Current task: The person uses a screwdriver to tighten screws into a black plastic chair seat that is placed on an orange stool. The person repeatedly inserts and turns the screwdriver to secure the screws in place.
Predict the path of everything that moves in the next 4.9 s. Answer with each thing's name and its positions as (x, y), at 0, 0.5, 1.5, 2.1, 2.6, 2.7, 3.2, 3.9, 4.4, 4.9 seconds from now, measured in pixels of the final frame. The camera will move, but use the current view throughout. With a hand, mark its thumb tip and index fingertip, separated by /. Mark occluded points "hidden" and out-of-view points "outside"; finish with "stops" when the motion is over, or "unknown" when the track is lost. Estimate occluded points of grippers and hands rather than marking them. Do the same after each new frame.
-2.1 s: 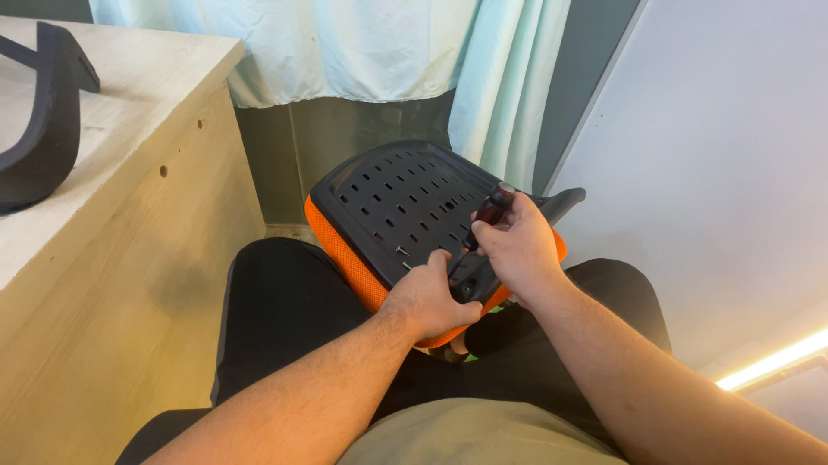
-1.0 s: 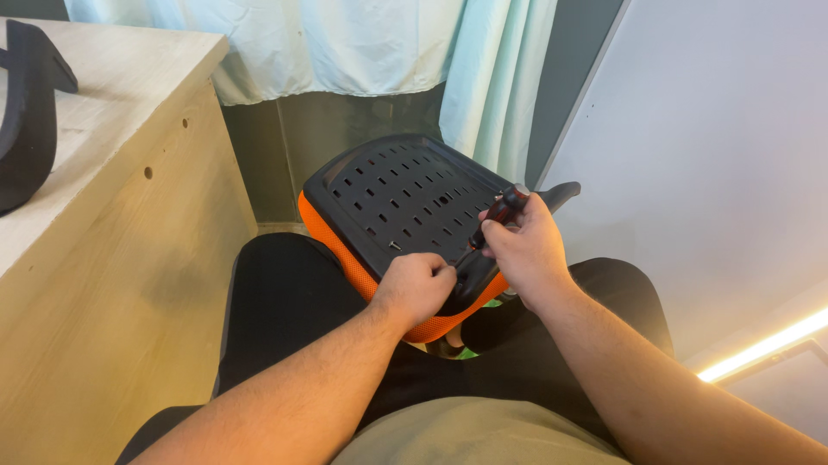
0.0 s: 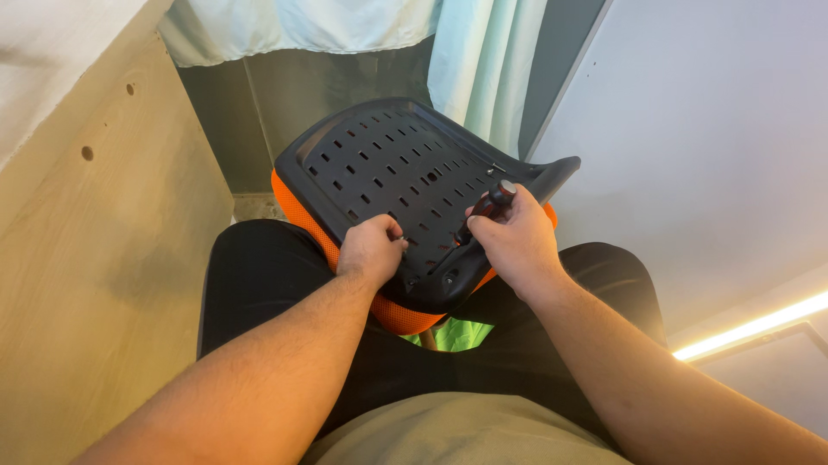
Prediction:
red and black screwdriver: (474, 220) (474, 219) (477, 208) (472, 193) (469, 188) (467, 188) (445, 200) stops
left hand: (403, 247)/(396, 244) (446, 271)/(443, 255) (443, 270)/(432, 258) (439, 270)/(440, 267) (439, 269)/(440, 264) (437, 270)/(440, 266) (436, 273)/(435, 269) (444, 282)/(441, 279) (445, 278)/(427, 281) (441, 275)/(433, 278)
right hand: (475, 218)/(484, 199) (471, 221)/(481, 204) (478, 195)/(485, 184) (483, 164)/(497, 105) (473, 167)/(481, 111) (472, 171)/(479, 113) (458, 162)/(453, 116) (463, 151)/(444, 111) (454, 154)/(436, 121) (453, 162)/(445, 125)

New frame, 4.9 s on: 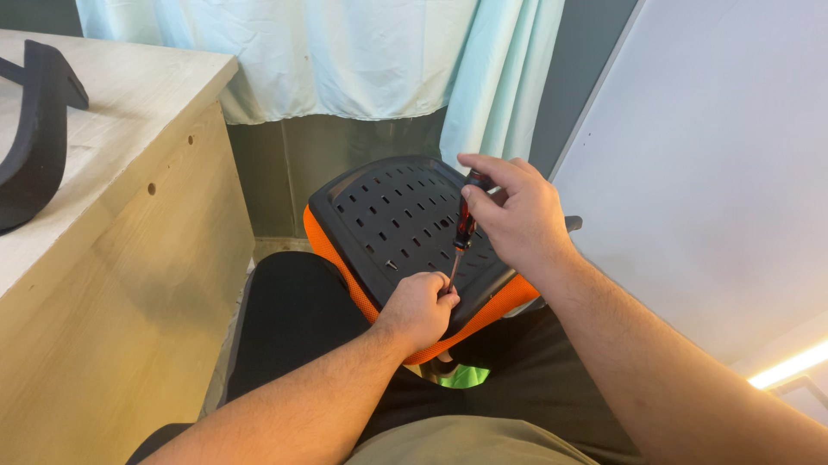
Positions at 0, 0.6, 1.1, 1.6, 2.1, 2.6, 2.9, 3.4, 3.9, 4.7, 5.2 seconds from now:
left hand: (458, 296)/(450, 299) (455, 296)/(448, 298) (454, 293)/(449, 296) (455, 302)/(435, 302) (479, 263)/(457, 239) (470, 241)/(475, 238) (466, 238)/(470, 234) (473, 243)/(469, 239) (477, 245)/(465, 236) (469, 241)/(474, 237) (457, 299)/(446, 297)
right hand: (472, 193)/(466, 164) (472, 175)/(454, 151) (475, 190)/(469, 159) (483, 182)/(464, 158) (475, 185)/(471, 160) (499, 174)/(475, 171) (494, 171)/(473, 173) (485, 171)/(482, 172) (483, 175)/(476, 167) (496, 177)/(479, 164) (487, 179)/(467, 160)

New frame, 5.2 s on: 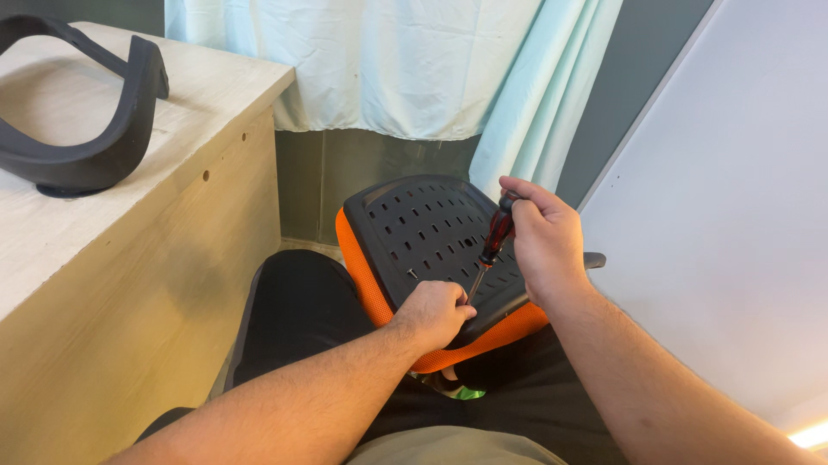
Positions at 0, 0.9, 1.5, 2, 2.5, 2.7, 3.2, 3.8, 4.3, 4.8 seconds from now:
left hand: (473, 313)/(462, 310) (467, 303)/(462, 310) (462, 296)/(457, 301) (474, 300)/(464, 301) (489, 257)/(486, 251) (492, 258)/(487, 252) (491, 257)/(486, 248) (490, 257)/(491, 255) (496, 266)/(484, 258) (495, 262)/(488, 255)
right hand: (518, 200)/(499, 181) (500, 208)/(499, 179) (499, 200)/(487, 174) (500, 204)/(496, 184) (531, 196)/(504, 190) (519, 194)/(515, 195) (524, 195)/(510, 194) (529, 195)/(508, 193) (516, 197)/(515, 198) (524, 195)/(507, 193)

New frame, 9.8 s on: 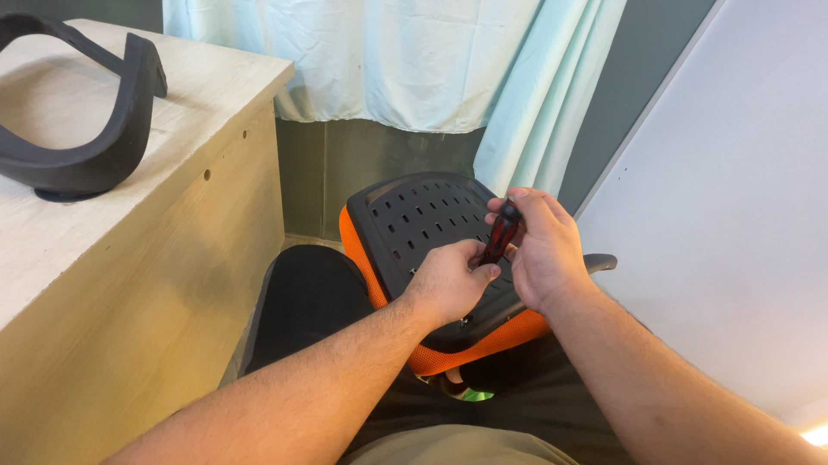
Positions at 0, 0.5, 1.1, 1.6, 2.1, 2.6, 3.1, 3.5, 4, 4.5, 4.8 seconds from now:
left hand: (499, 270)/(491, 258) (498, 273)/(483, 262) (497, 272)/(484, 263) (495, 273)/(487, 265) (473, 309)/(466, 309) (473, 304)/(467, 306) (476, 307)/(464, 305) (477, 308)/(466, 303) (482, 309)/(471, 302) (501, 258)/(493, 247) (506, 258)/(491, 248)
right hand: (523, 194)/(513, 196) (520, 194)/(515, 197) (516, 196)/(512, 198) (511, 197)/(499, 196) (497, 213)/(497, 187) (490, 216)/(486, 192) (492, 201)/(480, 179) (492, 209)/(484, 188) (489, 209)/(486, 190) (512, 198)/(498, 200) (518, 199)/(503, 202)

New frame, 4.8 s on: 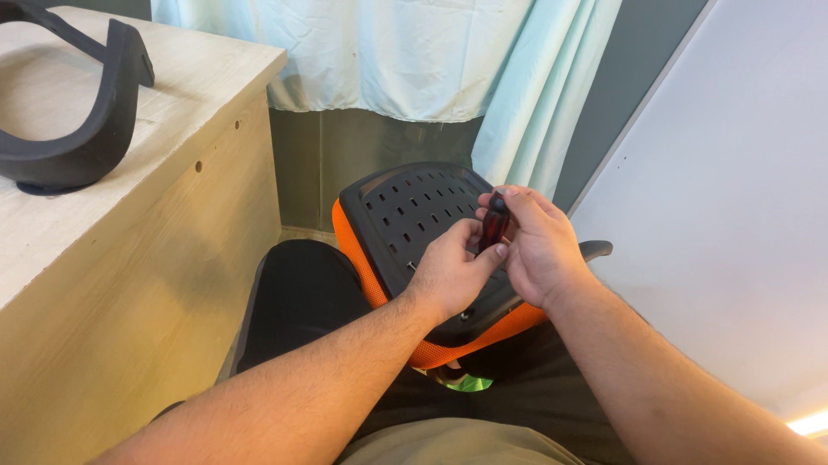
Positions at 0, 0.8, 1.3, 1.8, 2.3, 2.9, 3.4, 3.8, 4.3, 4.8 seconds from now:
red and black screwdriver: (490, 235) (492, 235) (500, 236) (497, 238) (493, 238) (489, 238) (489, 248) (509, 236) (492, 256) (492, 260)
left hand: (503, 249)/(488, 240) (491, 243)/(489, 236) (498, 249)/(496, 244) (501, 253)/(490, 241) (502, 252)/(492, 237) (497, 253)/(492, 247) (491, 277)/(483, 266) (434, 307)/(437, 296) (428, 285)/(419, 265) (407, 289)/(410, 282)
right hand: (515, 190)/(500, 193) (519, 196)/(500, 198) (529, 196)/(504, 196) (517, 195)/(509, 198) (514, 194)/(501, 199) (513, 206)/(491, 198) (494, 221)/(492, 203) (521, 213)/(531, 199) (499, 241)/(503, 230) (496, 246)/(500, 236)

